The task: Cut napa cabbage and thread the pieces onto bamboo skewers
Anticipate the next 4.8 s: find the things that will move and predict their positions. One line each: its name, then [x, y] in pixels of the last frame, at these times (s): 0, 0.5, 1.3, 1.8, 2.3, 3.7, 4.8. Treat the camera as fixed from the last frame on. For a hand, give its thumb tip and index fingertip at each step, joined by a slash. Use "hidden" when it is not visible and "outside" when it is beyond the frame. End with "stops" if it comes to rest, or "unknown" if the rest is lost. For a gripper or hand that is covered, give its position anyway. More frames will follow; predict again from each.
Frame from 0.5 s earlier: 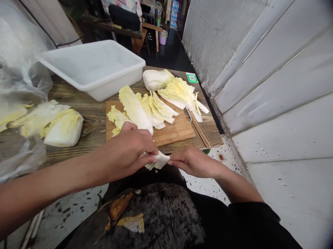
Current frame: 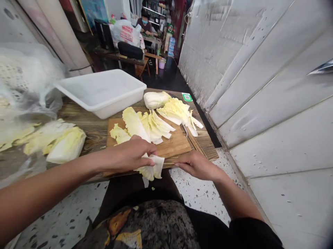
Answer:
bamboo skewer: [169, 164] [168, 169] hidden hidden [181, 159] [190, 156] [159, 162]
napa cabbage leaf piece: [159, 167] [158, 171] [164, 177] [162, 180] [176, 156] [181, 151] [164, 174]
napa cabbage leaf piece: [149, 167] [146, 171] [153, 179] [153, 183] [165, 150] [174, 143] [151, 167]
left hand: [153, 161]/[153, 162] [148, 168]/[153, 162] [156, 175]/[148, 182] [155, 180]/[149, 186] [133, 139]/[150, 139] unknown
right hand: [174, 166]/[169, 168] [172, 171]/[171, 177] [170, 179]/[172, 187] [168, 183]/[170, 192] [184, 160]/[182, 165] [187, 158]/[184, 162] [175, 169]/[182, 181]

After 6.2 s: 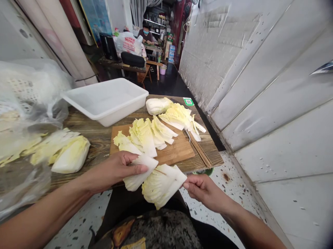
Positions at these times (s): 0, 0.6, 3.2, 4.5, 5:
bamboo skewer: [165, 174] [165, 174] hidden [161, 135] [161, 136]
napa cabbage leaf piece: [171, 188] [169, 190] [169, 210] [142, 136] [147, 147]
napa cabbage leaf piece: [157, 182] [156, 186] [154, 213] [139, 125] [150, 135]
long napa cabbage leaf piece: [140, 172] [143, 173] [140, 200] [140, 109] [149, 123]
left hand: [149, 170]/[152, 171] [156, 169]/[159, 174] [132, 247]/[150, 226] [155, 143]/[160, 144] [163, 148]/[159, 160]
right hand: [183, 184]/[189, 195] [181, 186]/[191, 196] [195, 233]/[175, 214] [163, 141]/[159, 149] [159, 158]/[152, 165]

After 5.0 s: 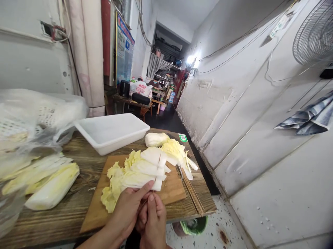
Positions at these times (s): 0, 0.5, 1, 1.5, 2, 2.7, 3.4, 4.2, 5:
bamboo skewer: [157, 171] [159, 176] [160, 181] [135, 183] [141, 184] [138, 185] [163, 181] [155, 218] hidden
napa cabbage leaf piece: [143, 181] [149, 182] [167, 166] [148, 176] [149, 176] [146, 178] [153, 220] [162, 239] [164, 224]
napa cabbage leaf piece: [147, 169] [153, 168] [171, 154] [143, 163] [146, 167] [143, 166] [144, 205] [150, 236] [154, 227]
long napa cabbage leaf piece: [149, 157] [156, 156] [173, 145] [137, 156] [140, 158] [136, 162] [134, 194] [137, 229] [137, 226]
left hand: [158, 183]/[152, 197] [140, 165]/[147, 159] [147, 177]/[146, 167] [140, 167]/[137, 166] [136, 159]/[139, 161] [137, 170]/[137, 177] [145, 194]/[142, 187] [153, 223]/[150, 210] [147, 226]/[144, 224]
right hand: [152, 194]/[143, 203] [156, 195]/[146, 201] [161, 185]/[150, 185] [139, 194]/[130, 205] [145, 196]/[139, 188] [146, 202]/[140, 191] [175, 200]/[168, 208] [173, 238]/[165, 227] [159, 220]/[152, 221]

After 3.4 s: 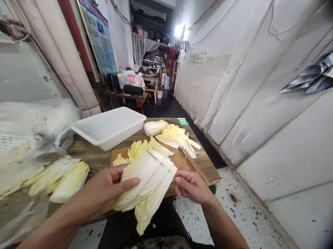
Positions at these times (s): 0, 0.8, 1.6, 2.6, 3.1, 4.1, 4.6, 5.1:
bamboo skewer: [162, 163] [160, 194] hidden [160, 190] [163, 198] [162, 217] stops
napa cabbage leaf piece: [158, 196] [168, 209] [169, 198] [184, 196] [185, 201] [190, 214] stops
napa cabbage leaf piece: [147, 186] [157, 208] [159, 201] [173, 196] [174, 202] [173, 209] stops
long napa cabbage leaf piece: [135, 178] [145, 205] [146, 202] [143, 207] [141, 210] [140, 220] stops
left hand: [143, 177]/[143, 172] [157, 199]/[156, 189] [153, 201]/[152, 200] [151, 199]/[150, 199] [150, 212]/[151, 206] [145, 229]/[148, 222] [145, 226]/[152, 218] [146, 225]/[153, 217]
right hand: [175, 178]/[171, 184] [177, 207]/[171, 200] [163, 196]/[158, 197] [175, 192]/[172, 190] [177, 199]/[175, 199] [177, 215]/[176, 222] [177, 214]/[181, 224] [177, 213]/[180, 224]

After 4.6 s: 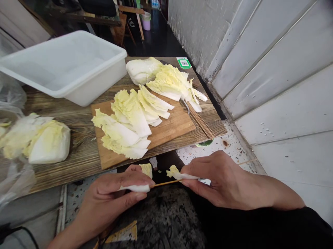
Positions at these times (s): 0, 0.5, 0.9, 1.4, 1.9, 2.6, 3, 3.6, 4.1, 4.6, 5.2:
bamboo skewer: [166, 183] [166, 183] [164, 180] [163, 181] [163, 182] [165, 182] [164, 182] [164, 182] [166, 183] [168, 193] [171, 199]
napa cabbage leaf piece: [201, 180] [199, 179] [192, 175] [190, 174] [189, 174] [188, 175] [187, 175] [185, 175] [186, 175] [189, 183] [186, 188]
napa cabbage leaf piece: [179, 174] [179, 175] [178, 175] [176, 176] [174, 178] [173, 179] [173, 179] [171, 180] [172, 180] [172, 184] [172, 188]
long napa cabbage leaf piece: [138, 185] [138, 185] [140, 182] [142, 183] [144, 184] [148, 184] [148, 184] [148, 184] [149, 185] [143, 196] [148, 202]
left hand: [146, 191]/[152, 185] [147, 189]/[154, 184] [148, 185]/[156, 179] [152, 186]/[158, 182] [153, 187]/[158, 181] [156, 188]/[161, 184] [158, 187]/[164, 183] [156, 189]/[163, 184] [159, 190]/[166, 186] [152, 199]/[158, 198] [159, 209]/[163, 207]
right hand: [184, 182]/[189, 188] [185, 181]/[188, 189] [184, 178]/[191, 186] [183, 180]/[183, 183] [182, 180]/[181, 182] [181, 181]/[184, 184] [179, 180]/[184, 185] [177, 181]/[179, 185] [177, 181]/[179, 183] [205, 191]/[219, 203] [202, 198]/[220, 209]

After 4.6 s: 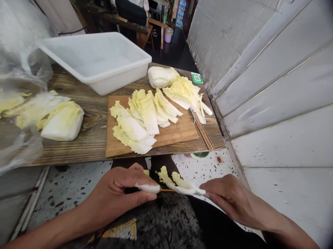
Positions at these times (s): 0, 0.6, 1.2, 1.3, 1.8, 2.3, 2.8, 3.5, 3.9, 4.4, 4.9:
bamboo skewer: [168, 190] [169, 198] [171, 166] [172, 160] [168, 146] [172, 145] [171, 146] [178, 152] [226, 131] [212, 136] [181, 139]
napa cabbage leaf piece: [188, 185] [185, 190] [182, 165] [182, 161] [175, 164] [176, 160] [185, 151] [184, 159] [221, 143] [205, 147] [188, 157]
napa cabbage leaf piece: [173, 183] [172, 188] [169, 160] [171, 158] [161, 159] [163, 155] [174, 147] [174, 154] [218, 130] [203, 137] [179, 147]
long napa cabbage leaf piece: [148, 187] [151, 194] [148, 156] [148, 151] [143, 155] [146, 148] [149, 145] [163, 148] [216, 118] [199, 126] [170, 137]
narrow napa cabbage leaf piece: [129, 122] [129, 122] [129, 122] [129, 122] [129, 122] [129, 122] [129, 122] [129, 122] [129, 122] [132, 118] [119, 124]
left hand: [156, 192]/[162, 191] [160, 203]/[165, 201] [157, 167]/[158, 151] [157, 159]/[157, 146] [161, 151]/[157, 149] [165, 146]/[162, 144] [156, 142]/[152, 140] [170, 147]/[168, 144] [141, 137]/[147, 137] [134, 131]/[142, 133] [126, 102]/[131, 104]
right hand: [204, 194]/[213, 208] [199, 201]/[213, 215] [190, 173]/[188, 186] [191, 170]/[187, 182] [188, 155]/[187, 163] [190, 159]/[184, 165] [193, 161]/[185, 168] [196, 163]/[189, 172] [229, 153]/[219, 155] [216, 154]/[207, 159] [201, 163]/[191, 171]

